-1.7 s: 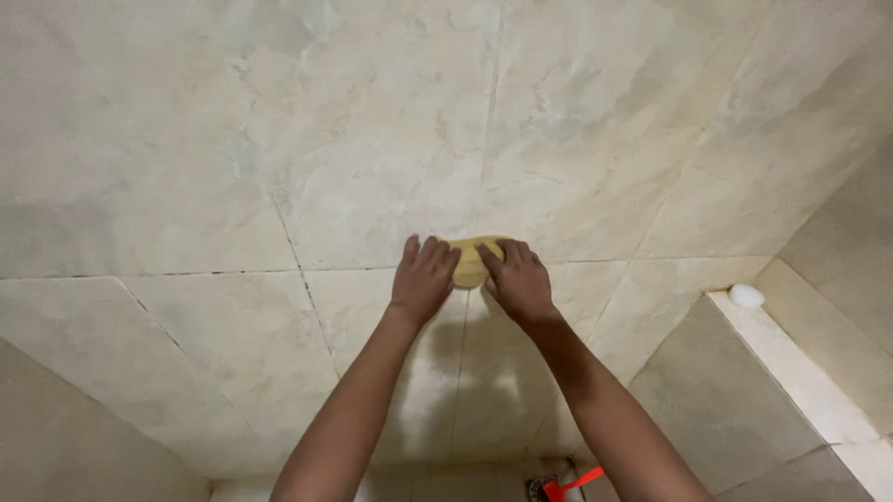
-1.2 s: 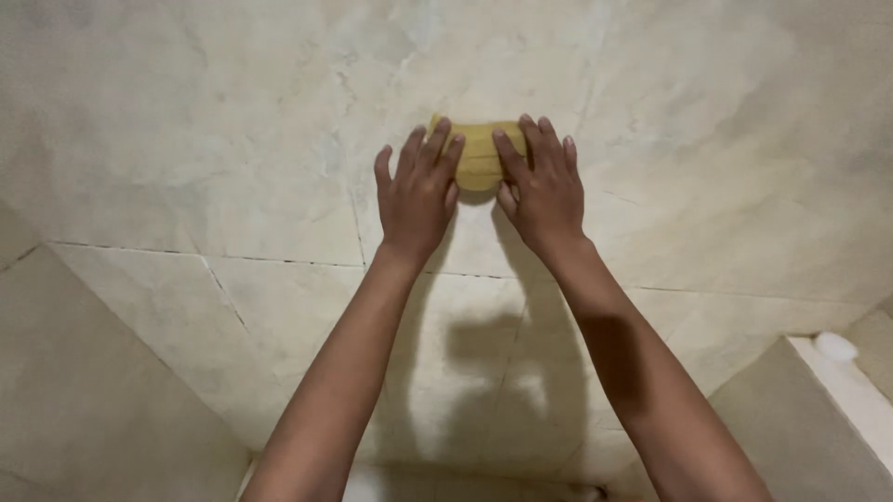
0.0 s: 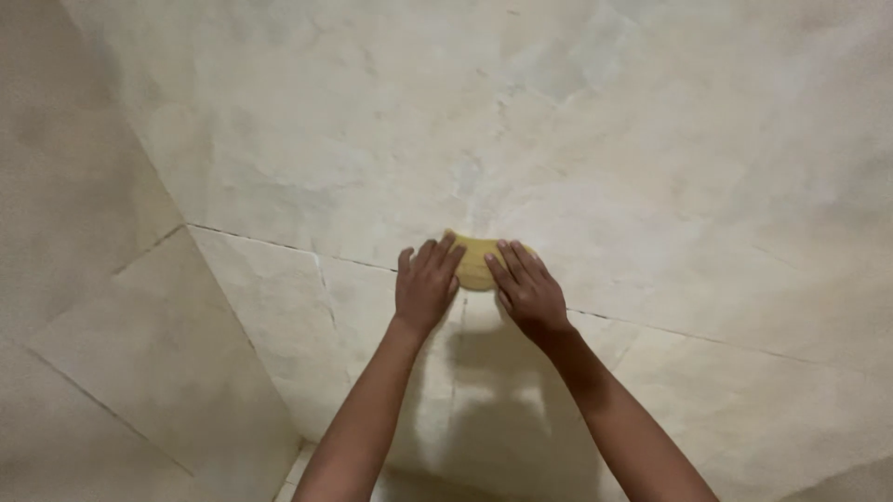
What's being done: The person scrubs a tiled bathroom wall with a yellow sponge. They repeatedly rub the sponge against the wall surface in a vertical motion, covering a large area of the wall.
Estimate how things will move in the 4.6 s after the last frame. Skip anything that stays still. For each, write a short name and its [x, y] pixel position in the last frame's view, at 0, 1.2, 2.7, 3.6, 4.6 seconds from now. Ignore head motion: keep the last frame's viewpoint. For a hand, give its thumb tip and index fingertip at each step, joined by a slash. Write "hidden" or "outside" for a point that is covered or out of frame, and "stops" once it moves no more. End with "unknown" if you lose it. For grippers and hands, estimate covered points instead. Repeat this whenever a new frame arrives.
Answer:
yellow sponge: [479, 262] [366, 259] [409, 227] [423, 120] [340, 211]
left hand: [452, 277]/[460, 246] [341, 271]/[346, 247] [388, 243]/[390, 216] [390, 143]/[404, 100] [310, 261]/[314, 216]
right hand: [500, 285]/[490, 254] [399, 276]/[374, 254] [437, 252]/[420, 215] [457, 148]/[427, 106] [377, 231]/[342, 206]

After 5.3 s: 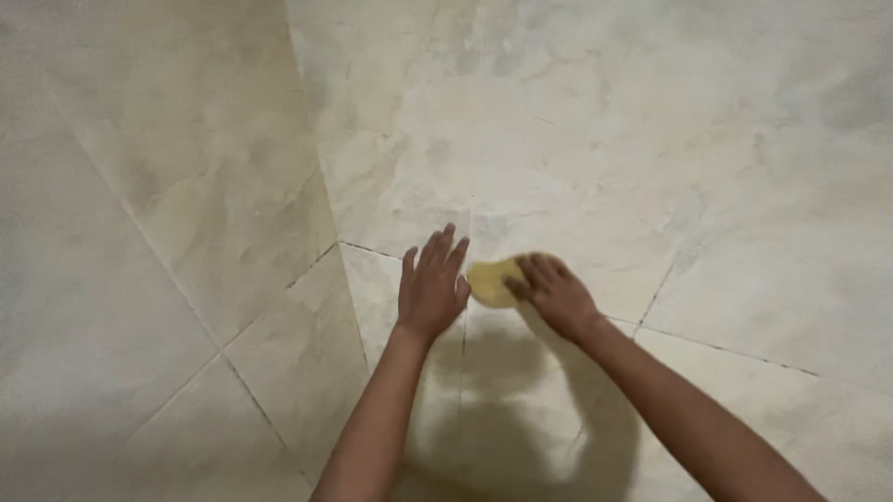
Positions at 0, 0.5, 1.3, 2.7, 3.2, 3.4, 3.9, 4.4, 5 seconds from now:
yellow sponge: [502, 280] [616, 179] [620, 286] [524, 254] [530, 252] [593, 212] [675, 295] [671, 340] outside
left hand: [462, 280]/[463, 239] [588, 214]/[594, 164] [593, 297]/[597, 275] [503, 266]/[505, 242] [514, 269]/[512, 232] [569, 233]/[574, 196] [645, 304]/[658, 283] [641, 351]/[654, 326] [840, 264]/[887, 217]
right hand: [530, 296]/[507, 274] [653, 201]/[636, 167] [638, 311]/[622, 292] [540, 274]/[525, 256] [569, 283]/[540, 254] [634, 245]/[605, 212] [693, 327]/[687, 302] [697, 374]/[685, 348] outside

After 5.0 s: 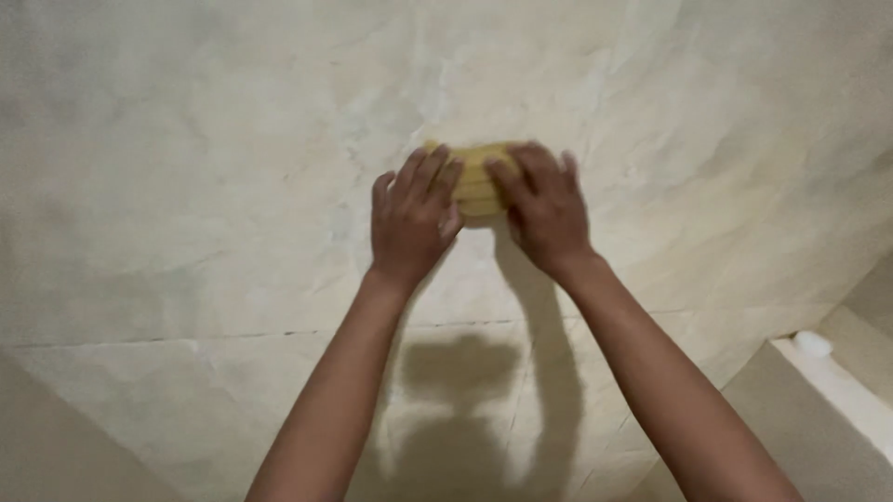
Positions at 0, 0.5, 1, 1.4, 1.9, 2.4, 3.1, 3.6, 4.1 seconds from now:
yellow sponge: [479, 179] [542, 214] [531, 244] [516, 271] [501, 184] [500, 232] [494, 306] [467, 215] [451, 253]
left hand: [449, 204]/[455, 161] [514, 232]/[527, 203] [506, 261]/[516, 235] [496, 299]/[499, 259] [477, 211]/[486, 163] [477, 250]/[486, 222] [481, 330]/[481, 295] [445, 236]/[445, 199] [435, 272]/[432, 248]
right hand: [512, 209]/[487, 168] [562, 232]/[554, 205] [553, 259]/[542, 233] [540, 283]/[524, 253] [528, 205]/[514, 161] [523, 247]/[509, 220] [521, 315]/[504, 285] [494, 233]/[475, 193] [477, 266]/[460, 244]

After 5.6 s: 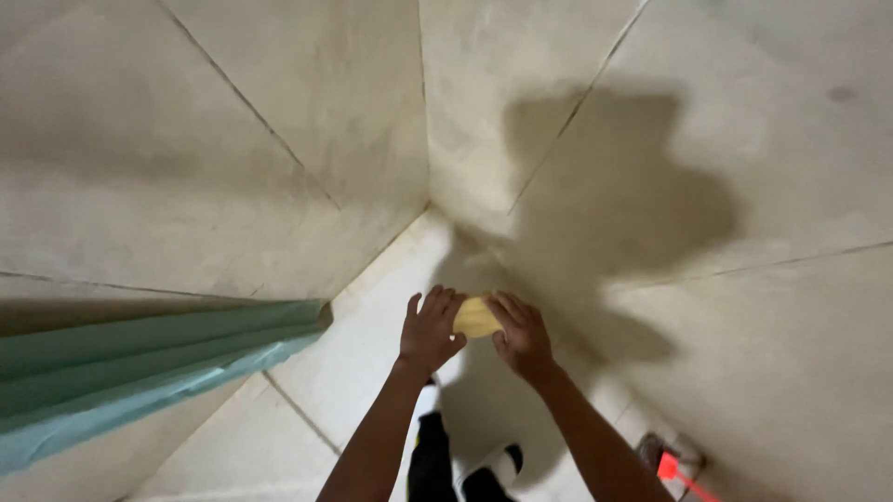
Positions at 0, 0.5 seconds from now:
yellow sponge: [476, 317] [478, 339]
left hand: [458, 337]/[460, 295] [459, 361]/[461, 320]
right hand: [502, 332]/[490, 298] [501, 357]/[495, 323]

